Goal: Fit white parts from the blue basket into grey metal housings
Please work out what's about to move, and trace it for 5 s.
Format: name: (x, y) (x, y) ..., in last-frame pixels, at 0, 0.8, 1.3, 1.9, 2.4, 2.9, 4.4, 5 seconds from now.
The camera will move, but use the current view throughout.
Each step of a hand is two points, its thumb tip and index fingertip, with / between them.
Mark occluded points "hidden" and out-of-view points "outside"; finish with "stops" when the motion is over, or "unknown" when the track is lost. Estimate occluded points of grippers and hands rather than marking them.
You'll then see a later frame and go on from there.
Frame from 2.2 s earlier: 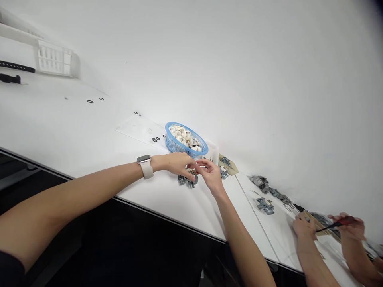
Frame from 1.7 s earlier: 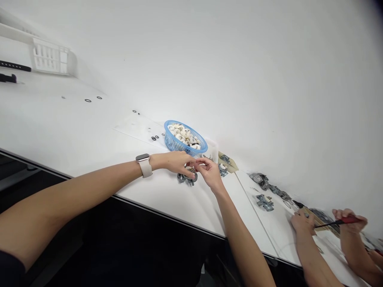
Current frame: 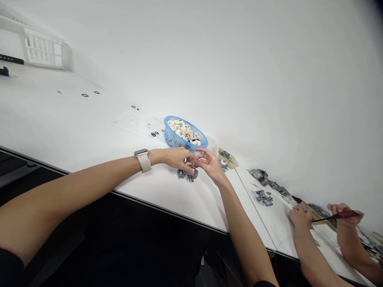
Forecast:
right hand: (195, 155)/(194, 151) (194, 157)/(193, 153) (196, 163)/(194, 158) (195, 164)/(193, 158) (195, 163)/(193, 158) (195, 164)/(194, 161) stops

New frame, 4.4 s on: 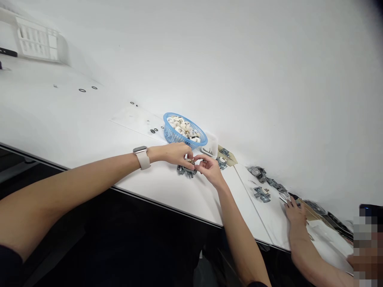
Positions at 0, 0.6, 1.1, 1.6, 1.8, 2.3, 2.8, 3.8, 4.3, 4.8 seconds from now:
grey metal housing with white insert: (187, 168) (187, 168) (187, 169) (187, 168) (187, 169) (186, 168) (186, 169) (188, 169) (221, 176) (270, 193)
right hand: (193, 163)/(192, 159) (193, 163)/(192, 160) (193, 163)/(192, 160) (193, 163)/(192, 161) (193, 163)/(192, 161) (193, 163)/(192, 160) (192, 163)/(191, 160) (185, 168)/(186, 158) (218, 178)/(220, 165) (266, 188)/(271, 186)

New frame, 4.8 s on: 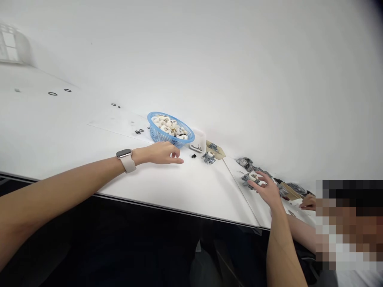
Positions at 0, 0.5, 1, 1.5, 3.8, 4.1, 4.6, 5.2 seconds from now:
grey metal housing with white insert: (253, 179) (264, 199) (263, 194) (255, 189) stops
grey metal housing with white insert: (209, 158) (209, 158) (209, 158) (209, 158) (182, 166) (182, 167) (179, 166) (183, 163)
right hand: (251, 176)/(256, 174) (262, 191)/(264, 191) (260, 185)/(263, 184) unknown

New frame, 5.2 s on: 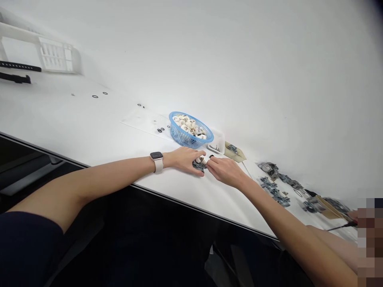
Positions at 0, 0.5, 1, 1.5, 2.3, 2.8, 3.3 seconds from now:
grey metal housing with white insert: (200, 163) (199, 165) (200, 165) (199, 166) (196, 170) (189, 230) (167, 223)
left hand: (202, 169)/(203, 160) (200, 174)/(204, 166) (202, 174)/(205, 167) (203, 173)/(203, 166) (205, 177)/(204, 170) (208, 272)/(209, 234) (199, 243)/(185, 222)
right hand: (205, 171)/(208, 167) (206, 169)/(195, 161) (202, 168)/(197, 164) (206, 168)/(203, 166) (201, 173)/(202, 172) (206, 229)/(218, 237) (215, 252)/(225, 265)

